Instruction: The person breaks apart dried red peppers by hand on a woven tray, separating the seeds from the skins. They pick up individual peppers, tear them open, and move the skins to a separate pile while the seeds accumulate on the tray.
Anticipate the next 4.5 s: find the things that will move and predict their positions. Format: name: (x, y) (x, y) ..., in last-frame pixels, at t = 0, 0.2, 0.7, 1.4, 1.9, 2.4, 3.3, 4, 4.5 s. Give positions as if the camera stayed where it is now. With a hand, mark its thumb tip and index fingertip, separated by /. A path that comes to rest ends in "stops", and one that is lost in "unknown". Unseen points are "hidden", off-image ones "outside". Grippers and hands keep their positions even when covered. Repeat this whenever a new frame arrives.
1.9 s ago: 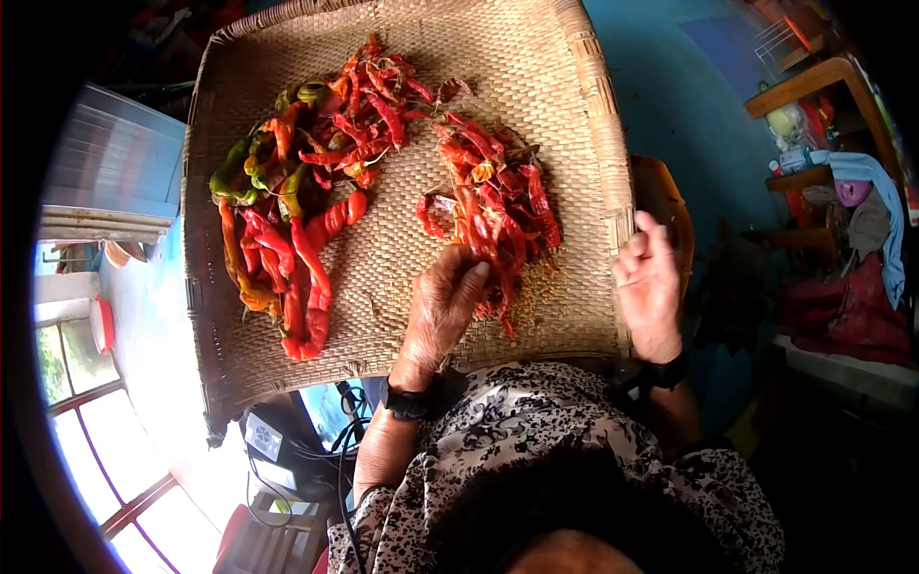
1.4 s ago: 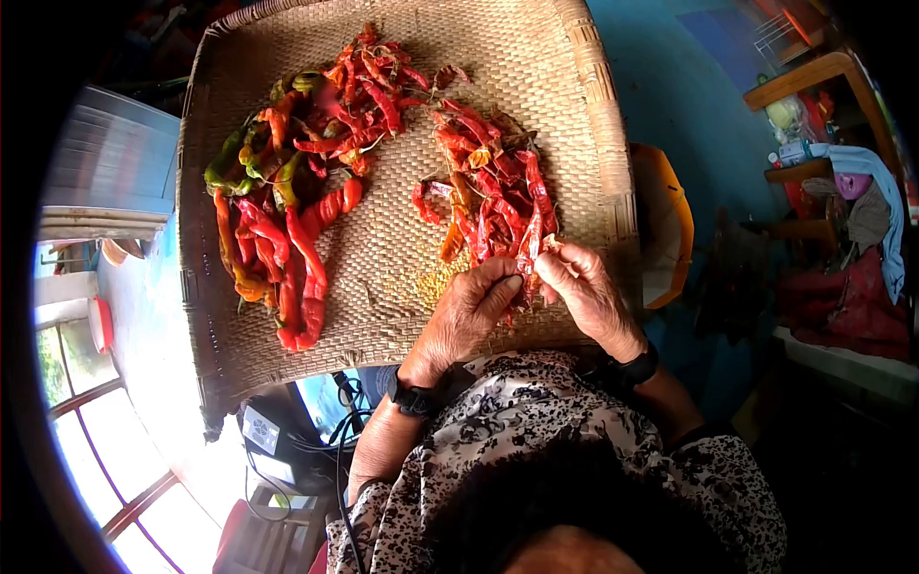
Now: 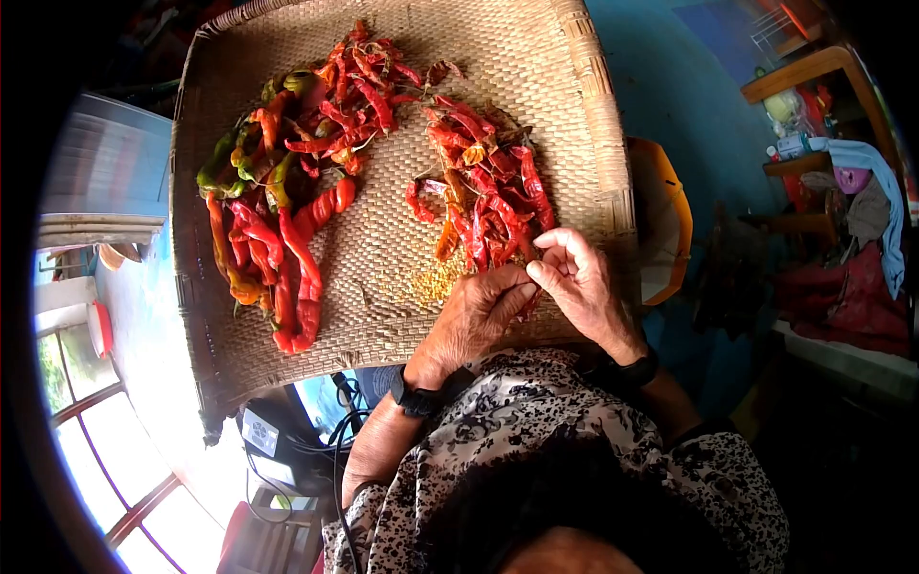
long glossy red dried pepper: (534, 184) (534, 184) (534, 184) (539, 183) (551, 231) (660, 195) hidden hidden hidden
left hand: (534, 286)/(535, 286) (537, 288)/(536, 286) (495, 231)/(505, 208) (438, 220)/(437, 224) (531, 259)/(530, 256) (424, 242)/(423, 218) (435, 237)/(429, 232) (451, 243)/(449, 238) (465, 242)/(463, 237)
right hand: (530, 262)/(537, 240) (539, 262)/(537, 253) (677, 216)/(684, 200) (546, 210)/(553, 209) (543, 256)/(549, 257) (685, 209)/(676, 205) (555, 237)/(563, 237) (566, 243)/(561, 246) (698, 209)/(673, 200)

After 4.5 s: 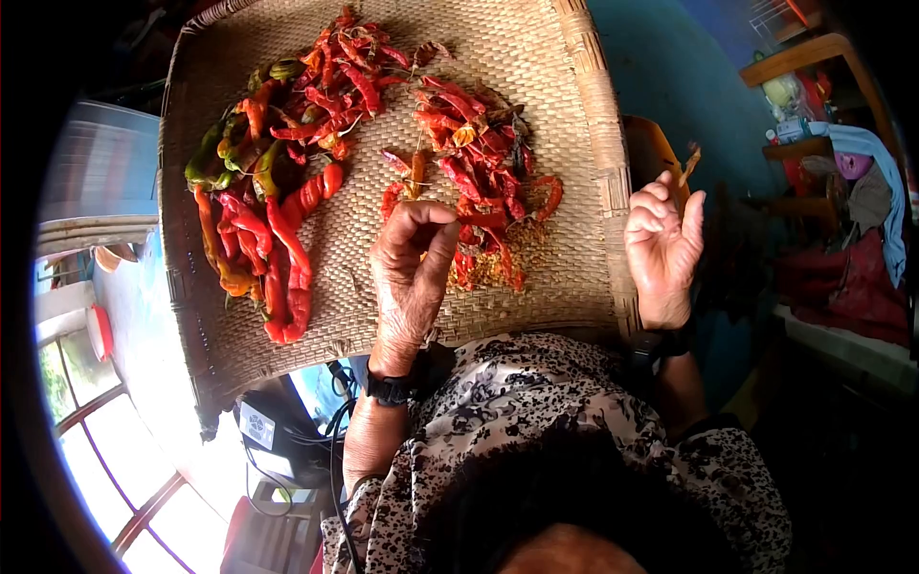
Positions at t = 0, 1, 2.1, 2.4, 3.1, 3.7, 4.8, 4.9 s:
left hand: (453, 222)/(451, 217) (458, 207)/(459, 200) (483, 248)/(491, 229) (455, 243)/(447, 225) (487, 264)/(485, 256) (456, 250)/(462, 238) (434, 240)/(437, 225) (436, 235)/(434, 222)
right hand: (698, 186)/(672, 176) (556, 222)/(544, 202) (507, 262)/(525, 246) (514, 258)/(529, 253) (512, 262)/(505, 243) (547, 229)/(537, 240) (480, 228)/(481, 225) (488, 226)/(499, 229)

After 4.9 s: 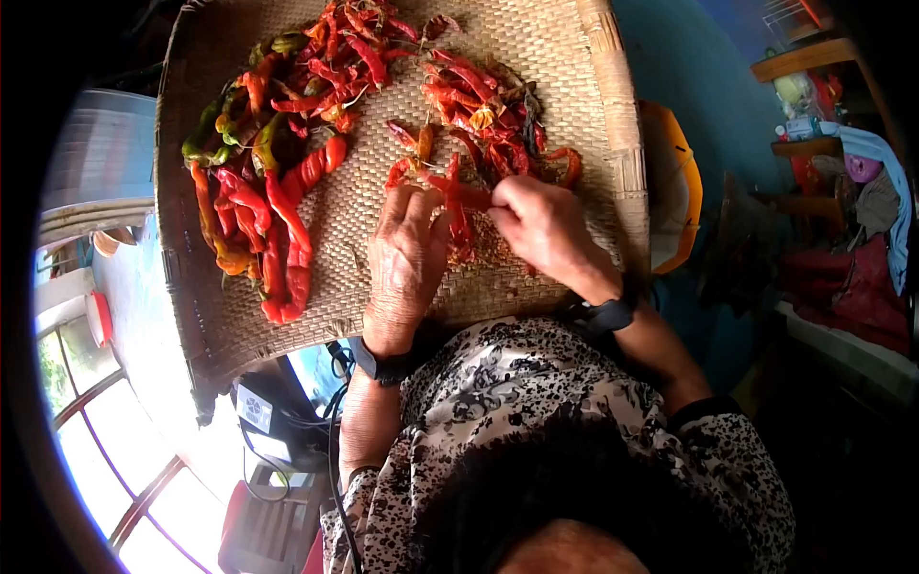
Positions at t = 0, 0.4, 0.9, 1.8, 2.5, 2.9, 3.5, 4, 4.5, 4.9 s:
curved red dried pepper: (570, 164) (570, 164) (570, 164) (522, 201) hidden hidden hidden hidden hidden hidden
wrinkled red dried pepper: (467, 194) (693, 171) hidden hidden hidden hidden hidden hidden hidden hidden
left hand: (443, 211)/(441, 197) (528, 251)/(519, 246) (516, 248)/(510, 228) (522, 238)/(516, 226) (456, 207)/(448, 190) (495, 233)/(492, 222) (468, 192)/(456, 175) (461, 195)/(454, 200) (364, 240)/(366, 224) (363, 250)/(358, 245)
right hand: (497, 203)/(509, 206) (704, 181)/(682, 174) (548, 256)/(541, 240) (527, 224)/(520, 218) (563, 202)/(549, 196) (495, 221)/(490, 218) (709, 163)/(672, 143) (496, 218)/(493, 206) (679, 153)/(663, 154) (575, 184)/(555, 171)

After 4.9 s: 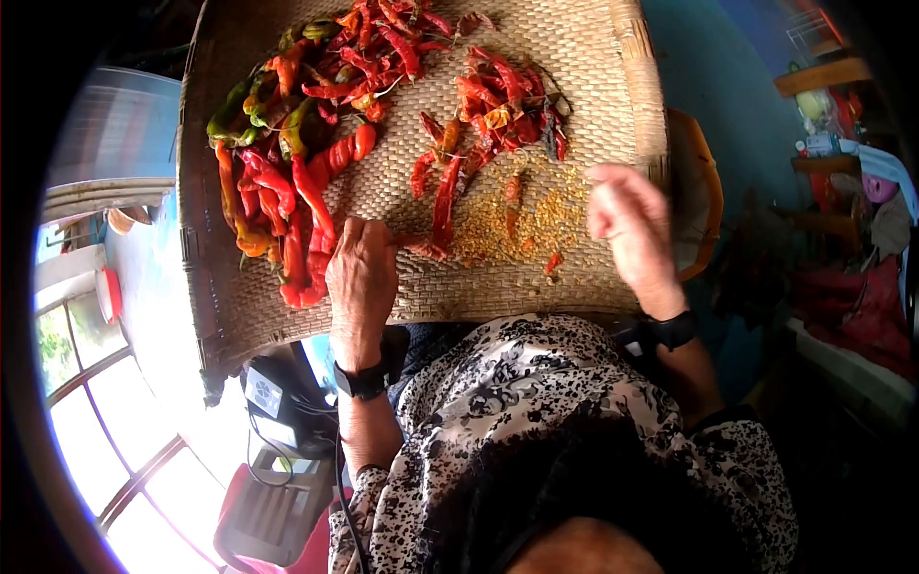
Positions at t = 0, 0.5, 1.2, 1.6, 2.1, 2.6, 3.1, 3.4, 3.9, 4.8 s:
thin orange dried pepper: (416, 245) (502, 241) hidden hidden hidden hidden hidden hidden hidden hidden
small curled red dried pepper: (421, 172) (421, 172) (421, 172) (421, 172) (425, 168) (520, 221) (606, 180) (681, 149) hidden hidden
small orange-brown dried pepper: (451, 136) (451, 136) (451, 136) (451, 136) (451, 136) (451, 136) (451, 136) (485, 169) (538, 224) hidden
slim pale orange pepper piece: (513, 202) (513, 202) (526, 229) (534, 244) hidden hidden hidden hidden hidden hidden
narrow red dried pepper: hidden hidden hidden hidden hidden hidden hidden hidden (482, 167) (460, 194)
left hand: (388, 240)/(383, 235) (495, 241)/(488, 235) (518, 188)/(503, 179) (523, 235)/(520, 227) (422, 173)/(409, 170) (520, 237)/(511, 227) (487, 186)/(487, 173) (500, 173)/(511, 158) (528, 233)/(534, 224) (443, 195)/(436, 183)
right hand: (605, 186)/(585, 172) (512, 244)/(522, 244) (666, 177)/(637, 167) (546, 213)/(533, 221) (683, 163)/(639, 147) (528, 221)/(516, 219) (634, 179)/(607, 166) (727, 172)/(680, 140) (544, 221)/(544, 215) (674, 177)/(648, 161)

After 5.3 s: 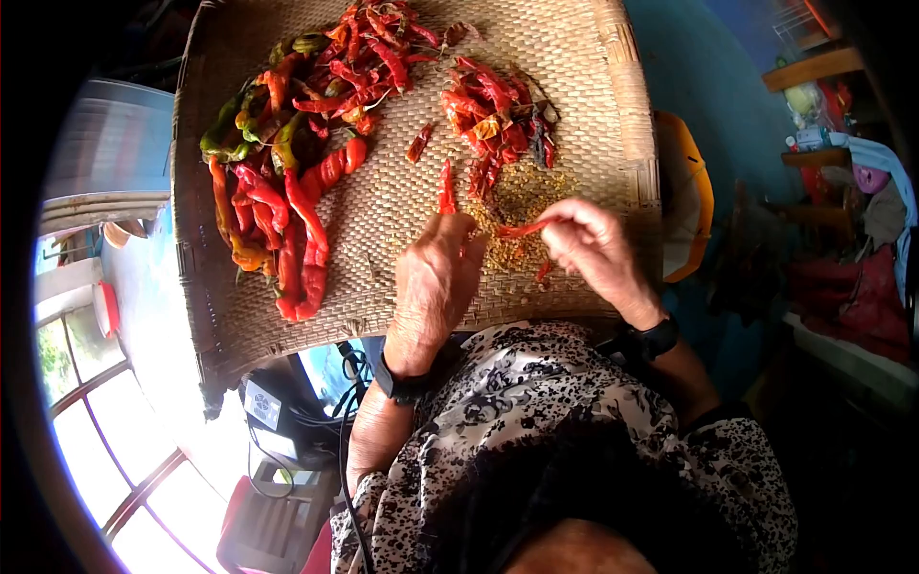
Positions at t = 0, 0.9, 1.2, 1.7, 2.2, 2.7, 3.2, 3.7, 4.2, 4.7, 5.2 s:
long split red dried pepper: (448, 197) (484, 227) (564, 208) hidden hidden hidden hidden hidden hidden hidden hidden
thin brown pepper scrap: hidden hidden hidden hidden hidden hidden hidden (490, 127) (490, 131) (674, 135) hidden
tapered red dried pepper: (482, 177) (482, 177) (482, 177) (497, 168) (536, 196) (711, 162) hidden hidden hidden hidden hidden
left hand: (482, 235)/(468, 229) (487, 234)/(479, 238) (501, 210)/(496, 211) (493, 184)/(474, 180) (518, 230)/(514, 229) (527, 113)/(518, 81) (505, 149)/(496, 133) (451, 186)/(460, 178) (435, 182)/(444, 173) (435, 176)/(436, 165) (501, 226)/(509, 214)
right hand: (545, 226)/(537, 227) (517, 247)/(508, 227) (557, 219)/(551, 224) (640, 184)/(617, 176) (518, 253)/(515, 246) (713, 169)/(678, 151) (567, 210)/(551, 213) (531, 225)/(530, 221) (530, 152)/(535, 140) (671, 159)/(650, 148) (521, 250)/(525, 245)

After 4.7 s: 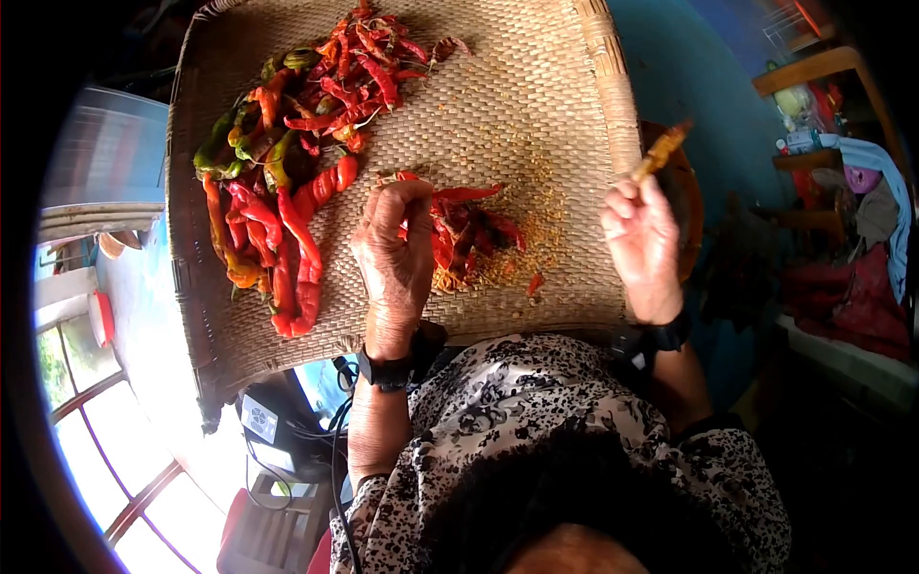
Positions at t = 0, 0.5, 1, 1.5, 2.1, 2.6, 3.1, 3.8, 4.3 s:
left hand: (425, 196)/(426, 185) (490, 244)/(498, 233) (458, 269)/(443, 261) (503, 279)/(497, 273) (481, 230)/(488, 215) (506, 244)/(505, 231) (478, 226)/(488, 208) (487, 244)/(481, 224) (481, 226)/(482, 220)
right hand: (659, 173)/(638, 163) (511, 267)/(515, 261) (691, 187)/(659, 172) (509, 260)/(502, 254) (656, 195)/(621, 179) (506, 263)/(502, 254) (690, 188)/(652, 168) (524, 241)/(530, 256) (617, 201)/(584, 184)

